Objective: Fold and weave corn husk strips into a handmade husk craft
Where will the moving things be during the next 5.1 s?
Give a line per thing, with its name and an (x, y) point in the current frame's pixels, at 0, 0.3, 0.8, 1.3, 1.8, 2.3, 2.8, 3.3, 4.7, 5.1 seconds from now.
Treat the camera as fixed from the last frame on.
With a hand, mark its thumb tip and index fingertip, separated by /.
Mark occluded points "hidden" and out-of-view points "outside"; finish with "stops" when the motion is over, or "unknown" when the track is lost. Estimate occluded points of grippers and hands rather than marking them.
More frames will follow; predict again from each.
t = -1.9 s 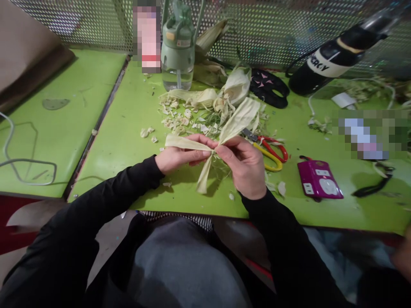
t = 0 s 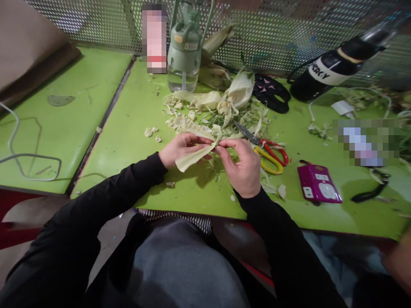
woven corn husk strips: (214, 145) (214, 146) (213, 144) (215, 147) (215, 147) (212, 144) (214, 147) (210, 132) (218, 130) (216, 133)
left hand: (212, 148)/(211, 145) (218, 153)/(211, 147) (219, 148)/(209, 145) (216, 149)/(215, 145) (217, 150)/(213, 147) (214, 145)/(213, 142) (216, 150)/(211, 149) (210, 137)/(206, 134) (220, 136)/(217, 137) (209, 131)/(217, 132)
right hand: (217, 147)/(218, 147) (217, 150)/(217, 146) (219, 153)/(214, 151) (218, 162)/(212, 158) (209, 167)/(205, 167) (218, 151)/(217, 147) (219, 148)/(218, 148) (213, 136)/(213, 139) (223, 122)/(216, 126) (232, 114)/(216, 123)

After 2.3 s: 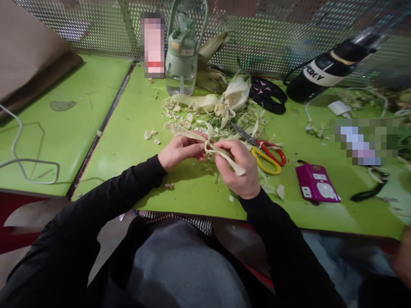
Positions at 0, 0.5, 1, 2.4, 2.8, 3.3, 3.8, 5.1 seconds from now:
woven corn husk strips: (208, 145) (210, 148) (207, 134) (215, 132) (212, 135) (206, 119) (195, 124) (212, 123)
left hand: (210, 146)/(210, 144) (212, 152)/(208, 150) (207, 138)/(203, 136) (216, 138)/(213, 139) (206, 133)/(214, 133) (203, 119)/(206, 118) (197, 123)/(197, 121) (206, 138)/(213, 117)
right hand: (215, 152)/(213, 148) (215, 149)/(214, 149) (209, 137)/(209, 140) (219, 124)/(212, 128) (227, 116)/(212, 125) (246, 118)/(245, 121) (230, 128)/(229, 130) (210, 139)/(212, 144)

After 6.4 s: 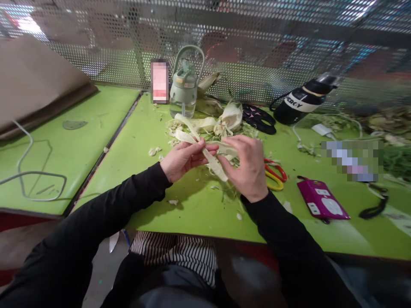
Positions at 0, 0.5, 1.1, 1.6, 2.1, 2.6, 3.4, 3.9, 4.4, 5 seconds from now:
woven corn husk strips: (205, 149) (211, 157) (212, 156) (204, 146) (215, 157) (213, 152) (214, 156) (217, 162) (216, 160) (214, 160)
left hand: (205, 141)/(210, 147) (215, 162)/(214, 162) (217, 164)/(214, 160) (205, 146)/(199, 141) (220, 168)/(211, 165) (214, 152)/(206, 153) (213, 159)/(208, 159) (217, 168)/(209, 168) (216, 164)/(210, 164) (214, 167)/(206, 166)
right hand: (215, 155)/(218, 142) (218, 154)/(216, 156) (216, 152)/(219, 157) (213, 159)/(211, 161) (216, 156)/(219, 154) (215, 155)/(217, 151) (220, 157)/(214, 148) (223, 154)/(218, 165) (235, 149)/(230, 153) (219, 163)/(217, 164)

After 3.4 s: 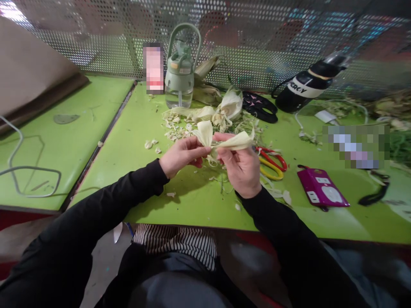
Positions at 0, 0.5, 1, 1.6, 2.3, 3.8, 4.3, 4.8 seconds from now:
woven corn husk strips: (213, 146) (216, 152) (214, 151) (212, 151) (204, 152) (214, 148) (210, 138) (212, 145)
left hand: (211, 150)/(207, 150) (215, 159)/(208, 159) (215, 155)/(208, 155) (213, 158)/(204, 157) (219, 168)/(215, 164) (211, 148)/(209, 147) (201, 138)/(204, 138) (213, 143)/(209, 140)
right hand: (218, 147)/(212, 138) (221, 144)/(216, 156) (233, 137)/(229, 143) (217, 153)/(215, 155) (208, 151)/(205, 152) (220, 145)/(221, 139) (219, 148)/(222, 132) (216, 153)/(214, 149)

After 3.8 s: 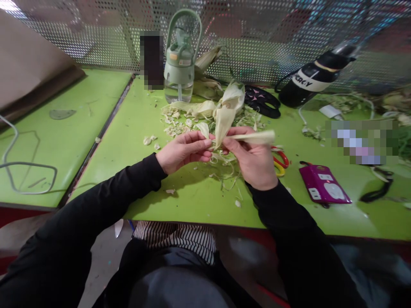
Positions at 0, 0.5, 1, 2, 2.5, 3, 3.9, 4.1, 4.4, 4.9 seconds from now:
woven corn husk strips: (215, 144) (210, 133) (213, 140) (214, 143) (211, 145) (210, 148) (215, 148) (215, 149) (216, 155) (211, 154)
left hand: (211, 143)/(210, 142) (201, 133)/(204, 133) (214, 139)/(210, 136) (219, 149)/(210, 148) (214, 147)/(205, 151) (213, 157)/(209, 156) (217, 153)/(207, 168) (216, 156)/(207, 169) (216, 154)/(214, 166) (210, 148)/(211, 159)
right hand: (221, 140)/(222, 134) (220, 144)/(224, 126) (217, 149)/(214, 145) (216, 143)/(224, 135) (214, 149)/(247, 113) (213, 149)/(205, 146) (217, 137)/(211, 148) (217, 139)/(212, 139) (223, 140)/(214, 152) (213, 156)/(209, 157)

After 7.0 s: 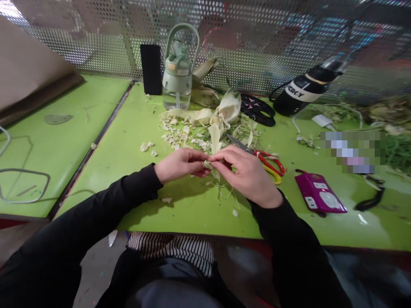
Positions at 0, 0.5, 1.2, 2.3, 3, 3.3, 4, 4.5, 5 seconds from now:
woven corn husk strips: (210, 161) (210, 160) (210, 156) (206, 151) (212, 158) (216, 162) (219, 170) (211, 154) (215, 161)
left hand: (208, 168)/(215, 165) (210, 169)/(213, 170) (213, 166)/(214, 162) (202, 155)/(208, 149) (220, 170)/(213, 164) (220, 170)/(212, 168) (226, 181)/(209, 191) (211, 153)/(220, 162) (223, 165)/(214, 179)
right hand: (214, 161)/(209, 162) (214, 164)/(211, 167) (215, 156)/(212, 159) (213, 149)/(213, 152) (215, 149)/(216, 157) (227, 142)/(224, 148) (215, 152)/(217, 158) (222, 141)/(214, 142) (222, 147)/(224, 151)

